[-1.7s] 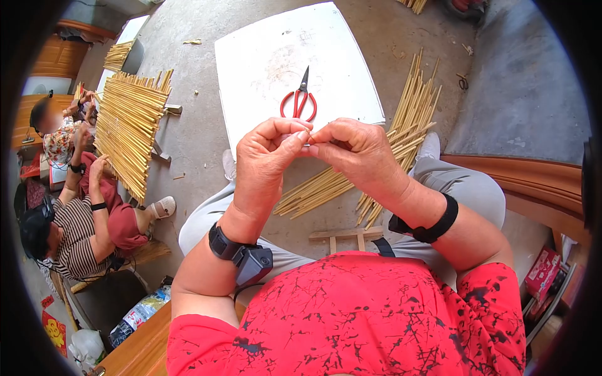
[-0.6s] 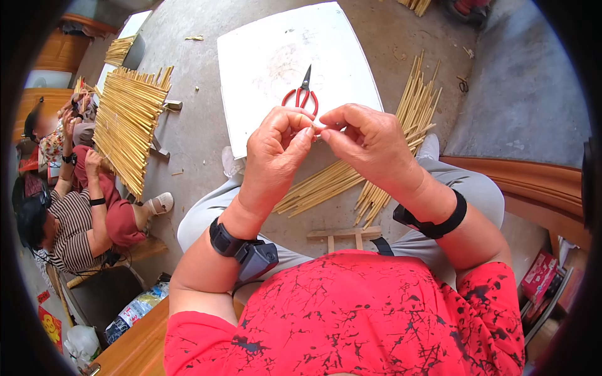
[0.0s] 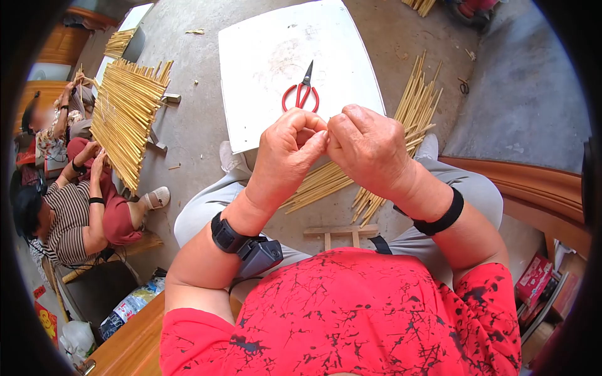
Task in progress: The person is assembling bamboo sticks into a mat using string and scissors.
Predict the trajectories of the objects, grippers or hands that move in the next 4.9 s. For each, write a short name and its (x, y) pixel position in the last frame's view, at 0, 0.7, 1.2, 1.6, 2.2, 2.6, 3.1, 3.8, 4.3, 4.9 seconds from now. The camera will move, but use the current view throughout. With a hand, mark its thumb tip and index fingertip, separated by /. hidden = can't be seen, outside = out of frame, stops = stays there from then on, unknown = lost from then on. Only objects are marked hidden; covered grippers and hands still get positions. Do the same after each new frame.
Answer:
right hand: (335, 128)/(343, 130) (328, 125)/(328, 121) (334, 127)/(343, 125) (336, 125)/(344, 123) (337, 125)/(344, 125) (341, 120)/(339, 114) (332, 125)/(340, 123) (334, 128)/(328, 122) (336, 122)/(337, 122) (333, 123)/(335, 127)

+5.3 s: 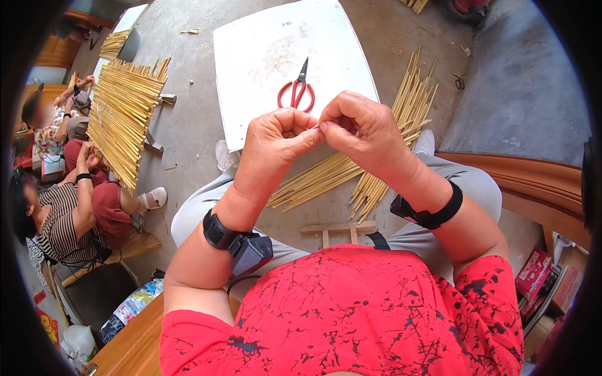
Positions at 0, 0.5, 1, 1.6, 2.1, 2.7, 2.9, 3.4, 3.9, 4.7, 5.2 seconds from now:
thin metal needle: (317, 123) (316, 124) (312, 127) hidden hidden hidden hidden (310, 138) (312, 130) (312, 126) (313, 134)
right hand: (329, 123)/(332, 121) (332, 122)/(338, 118) (328, 125)/(325, 127) (330, 125)/(329, 128) (327, 127)/(325, 128) (331, 129)/(329, 133) (334, 126)/(333, 132) (338, 127)/(340, 127) (330, 124)/(330, 122) (341, 116)/(331, 117) (330, 119)/(330, 127)

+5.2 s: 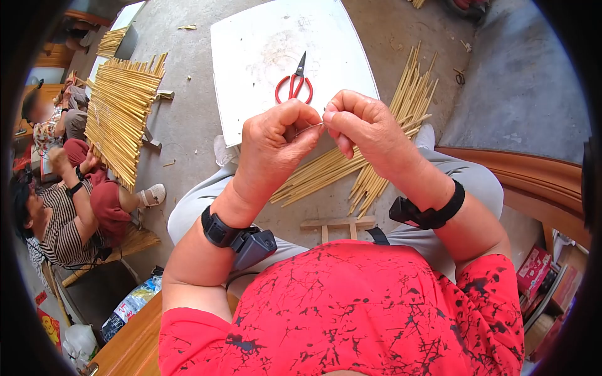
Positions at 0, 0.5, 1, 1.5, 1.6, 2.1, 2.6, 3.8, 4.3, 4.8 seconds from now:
length of white string: hidden hidden hidden hidden hidden hidden hidden hidden (383, 14) (454, 262)
left hand: (314, 127)/(312, 124) (321, 130)/(319, 124) (311, 124)/(312, 118) (319, 127)/(318, 120) (319, 127)/(318, 122) (326, 128)/(320, 127) (307, 108)/(306, 110) (111, 124)/(119, 118) (166, 210)/(173, 209) (291, 210)/(292, 202)
right hand: (327, 113)/(327, 121) (332, 110)/(341, 112) (327, 103)/(331, 115) (327, 108)/(328, 119) (326, 108)/(328, 119) (343, 89)/(353, 94) (335, 107)/(335, 110) (337, 43)/(338, 52) unknown

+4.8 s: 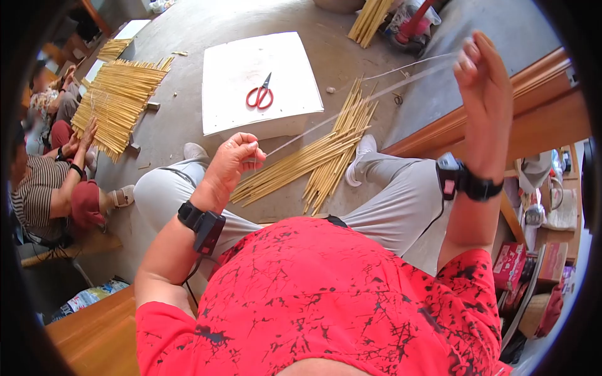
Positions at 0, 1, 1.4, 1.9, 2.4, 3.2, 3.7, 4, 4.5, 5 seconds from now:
red-handled scissors: (262, 91) (261, 92) (260, 93) (264, 93) (355, 98) (326, 115) (340, 126) (343, 128) (342, 119) (392, 103)
length of white string: (357, 104) (331, 95) (242, 129) (231, 153) (243, 155) (234, 166) (258, 126) (310, 112) (330, 100) (321, 110)
left hand: (255, 139)/(256, 137) (317, 47)/(319, 53) (136, 190)/(148, 179) (127, 177)/(129, 177) (140, 163)/(140, 162) (137, 161)/(135, 158) (185, 105)/(187, 106) (290, 82)/(294, 86) (328, 95)/(332, 100) (316, 101)/(319, 107)
right hand: (485, 42)/(474, 37) (354, 28)/(346, 22) (255, 96)/(267, 90) (271, 91)/(277, 88) (345, 90)/(350, 96) (319, 106)/(329, 117) (333, 117)/(339, 130) (335, 119)/(336, 131) (353, 97)/(334, 123) (404, 83)/(381, 103)

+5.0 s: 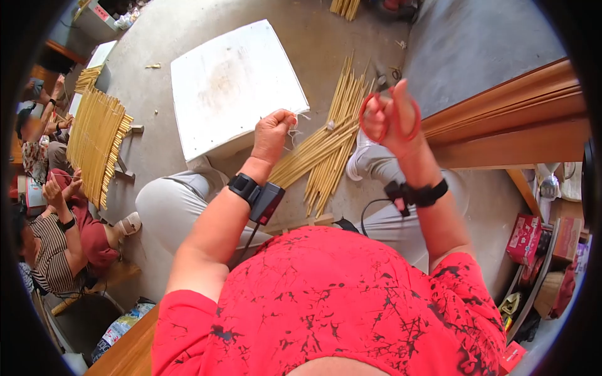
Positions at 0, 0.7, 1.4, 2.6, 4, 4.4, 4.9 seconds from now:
red-handled scissors: (387, 102) (484, 74) (540, 206) hidden hidden hidden hidden
length of white string: (297, 127) (262, 154) (461, 154) (293, 158) hidden (204, 233) (210, 223)
left hand: (293, 111)/(297, 118) (241, 3)/outside (63, 39)/(72, 24) (73, 64)/(93, 40) (55, 94)/(68, 79) (193, 64)/(214, 119) (216, 92)/(259, 63)
right hand: (400, 78)/(371, 110) (448, 64)/(441, 74) (520, 213)/(518, 209) (391, 183)/(390, 182) (467, 170)/(472, 157) (97, 68)/outside (175, 70)/(158, 76)

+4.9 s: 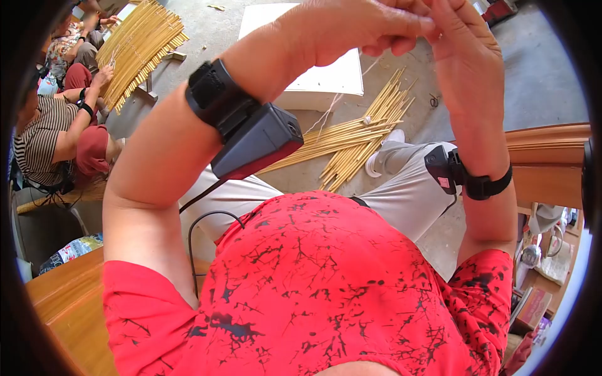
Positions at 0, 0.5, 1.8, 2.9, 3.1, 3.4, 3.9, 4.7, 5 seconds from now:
length of white string: (333, 103) (401, 46) (307, 65) (334, 53) (332, 53) (350, 47) (348, 48) (353, 43) (352, 50)
left hand: (428, 22)/(436, 26) (268, 75)/(270, 82) (267, 18)/(276, 22) (324, 26)/(331, 32) (316, 46)/(311, 46) (352, 51)/(354, 50) (347, 50)/(346, 53) (346, 55)/(344, 57) (349, 60)/(350, 61)
right hand: (446, 3)/outside (541, 43)/(536, 44) (333, 49)/(333, 49) (343, 46)/(340, 52) (354, 48)/(356, 52) (352, 48)/(359, 50) (362, 48)/(357, 41) (354, 50)/(356, 58) (354, 47)/(353, 54)

